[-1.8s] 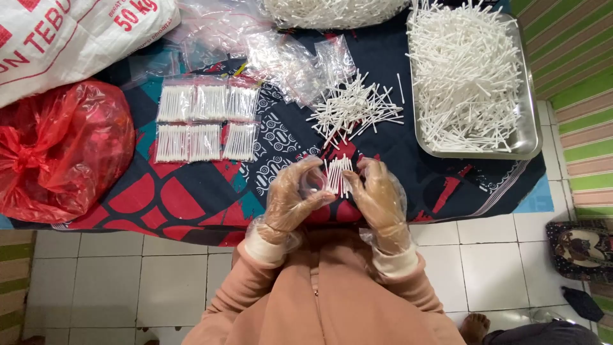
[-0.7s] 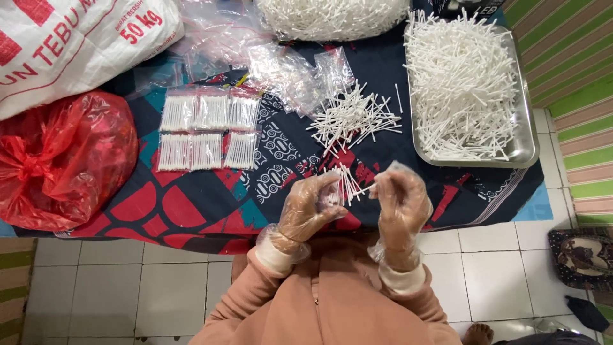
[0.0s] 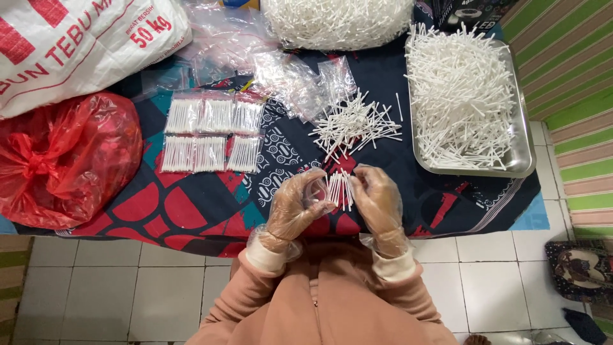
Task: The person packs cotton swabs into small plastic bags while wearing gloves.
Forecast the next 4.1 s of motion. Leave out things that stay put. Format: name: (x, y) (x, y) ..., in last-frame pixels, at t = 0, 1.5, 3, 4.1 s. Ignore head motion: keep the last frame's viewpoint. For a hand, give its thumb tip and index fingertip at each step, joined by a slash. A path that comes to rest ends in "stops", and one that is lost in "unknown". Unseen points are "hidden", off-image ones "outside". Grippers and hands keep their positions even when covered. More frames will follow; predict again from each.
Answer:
small clear zip bag: (315, 192) (316, 193) (329, 207) (326, 197)
left hand: (337, 206)/(325, 173) (335, 203)/(324, 173) (342, 214)/(348, 193) (345, 213)/(336, 181)
right hand: (351, 180)/(356, 175) (348, 187)/(355, 180) (332, 197)/(333, 193) (379, 178)/(385, 176)

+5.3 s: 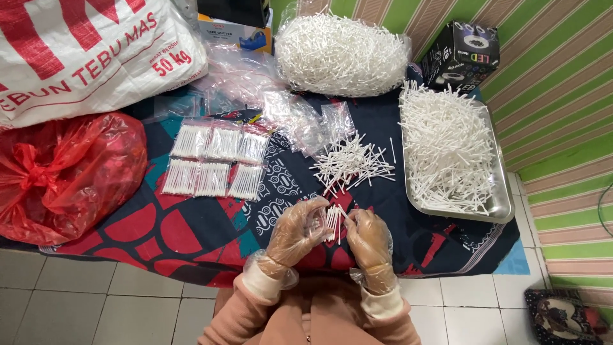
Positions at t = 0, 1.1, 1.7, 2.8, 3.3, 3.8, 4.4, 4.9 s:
small clear zip bag: (317, 222) (333, 243) (305, 225) (328, 234) (322, 232) (317, 229) (327, 239) (313, 224)
white cotton swab: hidden hidden (345, 216) (355, 234) hidden hidden hidden hidden
white cotton swab: hidden hidden hidden (356, 223) (352, 221) (349, 219) (336, 233) hidden
left hand: (334, 234)/(327, 204) (346, 247)/(347, 223) (321, 230)/(315, 206) (340, 245)/(341, 219) (337, 244)/(336, 215) (333, 237)/(330, 212) (343, 243)/(341, 220) (324, 230)/(322, 206)
right hand: (346, 223)/(351, 223) (338, 238)/(342, 234) (344, 222)/(350, 218) (373, 234)/(389, 233) (349, 222)/(349, 214) (351, 221)/(353, 221) (337, 231)/(344, 231) (334, 217)/(343, 211)

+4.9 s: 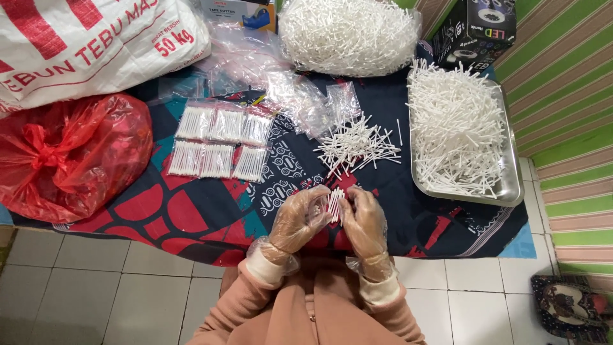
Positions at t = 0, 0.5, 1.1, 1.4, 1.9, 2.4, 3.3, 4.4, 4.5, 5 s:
small clear zip bag: (318, 207) (315, 207) (320, 210) (330, 215) (321, 210) (311, 207) (320, 210) (333, 218) (330, 216) (315, 206)
white cotton swab: hidden hidden (360, 206) (336, 210) hidden hidden hidden hidden hidden hidden
left hand: (329, 213)/(327, 189) (329, 212)/(326, 188) (334, 215)/(332, 191) (341, 221)/(344, 197) (337, 216)/(334, 194) (328, 211)/(324, 190) (337, 213)/(334, 193) (349, 223)/(349, 196) (346, 218)/(347, 192) (334, 210)/(328, 188)
right hand: (339, 200)/(349, 195) (337, 197)/(343, 197) (371, 186)/(375, 182) (337, 207)/(348, 207) (344, 195)/(343, 192) (329, 198)/(338, 200) (368, 189)/(360, 179) (335, 211)/(340, 210) (333, 211)/(336, 210) (346, 193)/(354, 193)

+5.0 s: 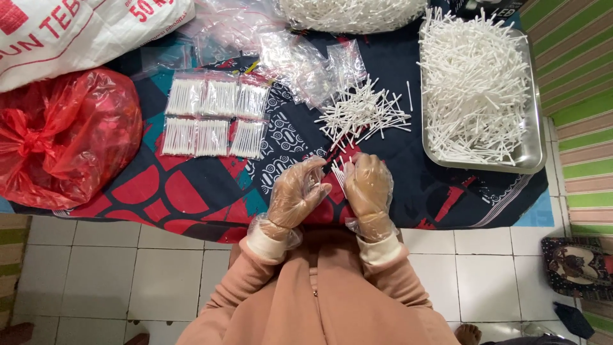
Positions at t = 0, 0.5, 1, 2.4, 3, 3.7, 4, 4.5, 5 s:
small clear zip bag: (312, 182) (324, 188) (323, 189) (333, 193) (304, 182) (317, 185) (326, 187) (334, 195) (315, 182)
white cotton swab: hidden (365, 176) (329, 191) hidden hidden hidden hidden hidden hidden
white cotton swab: hidden hidden hidden hidden hidden (358, 169) (361, 188) hidden hidden
left hand: (333, 186)/(326, 162) (342, 196)/(337, 171) (339, 194)/(336, 169) (353, 202)/(347, 173) (324, 185)/(314, 162) (337, 193)/(330, 170) (342, 194)/(340, 172) (352, 198)/(353, 172) (334, 186)/(328, 164)
right hand: (347, 165)/(355, 164) (376, 161)/(390, 153) (333, 182)/(333, 181) (362, 182)/(370, 183) (343, 176)/(351, 169) (357, 176)/(358, 165) (368, 169)/(364, 159) (337, 186)/(342, 185) (357, 174)/(366, 170)

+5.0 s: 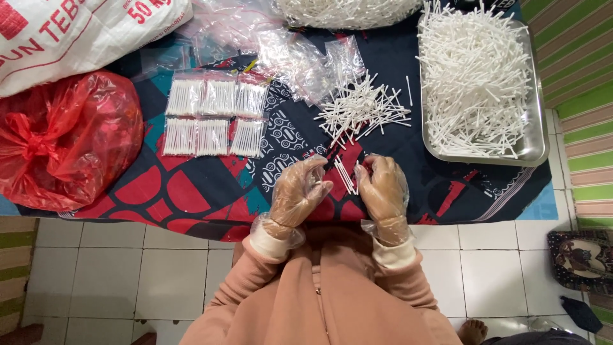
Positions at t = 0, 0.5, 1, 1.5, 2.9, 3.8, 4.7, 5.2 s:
small clear zip bag: (314, 179) (318, 182) (331, 191) (303, 177) (337, 188) (329, 182) (333, 173) (326, 174)
white cotton swab: hidden hidden hidden (344, 173) (346, 187) hidden hidden hidden
left hand: (333, 183)/(327, 160) (337, 185)/(332, 165) (349, 194)/(349, 170) (325, 179)/(314, 158) (354, 195)/(352, 170) (347, 195)/(339, 168) (332, 186)/(328, 190) (324, 189)/(321, 193)
right hand: (357, 170)/(366, 166) (370, 166)/(372, 153) (332, 189)/(337, 185) (345, 173)/(351, 166) (348, 181)/(361, 179) (325, 190)/(327, 186) (319, 198)/(325, 189) (328, 198)/(335, 191)

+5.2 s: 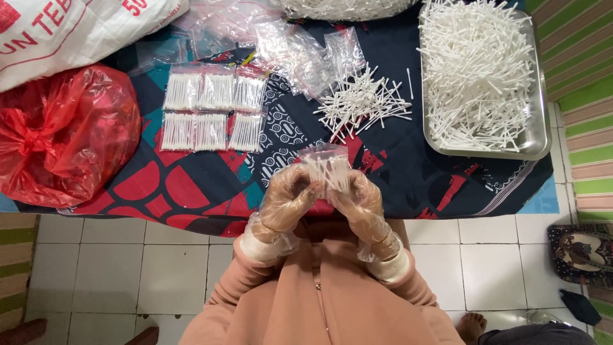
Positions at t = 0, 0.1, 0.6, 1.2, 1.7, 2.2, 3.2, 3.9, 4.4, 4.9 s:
small clear zip bag: (326, 170) (333, 174) (337, 183) (340, 185) (312, 178) (311, 178) (342, 195) (334, 193) (309, 182) (305, 178)
white cotton swab: hidden hidden (348, 163) (348, 163) (346, 163) (345, 163) (357, 192) hidden hidden hidden
left hand: (323, 185)/(320, 189) (325, 191)/(319, 192) (330, 191)/(325, 190) (334, 200)/(330, 190) (327, 180)/(336, 173) (318, 179)/(328, 179) (348, 202)/(356, 195) (338, 200)/(345, 191) (315, 183)/(328, 179) (314, 182)/(322, 177)
right hand: (327, 193)/(334, 187) (322, 194)/(332, 190) (326, 194)/(335, 184) (337, 193)/(345, 185) (340, 179)/(338, 169) (345, 166)/(351, 167) (373, 186)/(382, 192) (340, 184)/(347, 183) (344, 159)/(343, 157) (344, 167)/(347, 166)

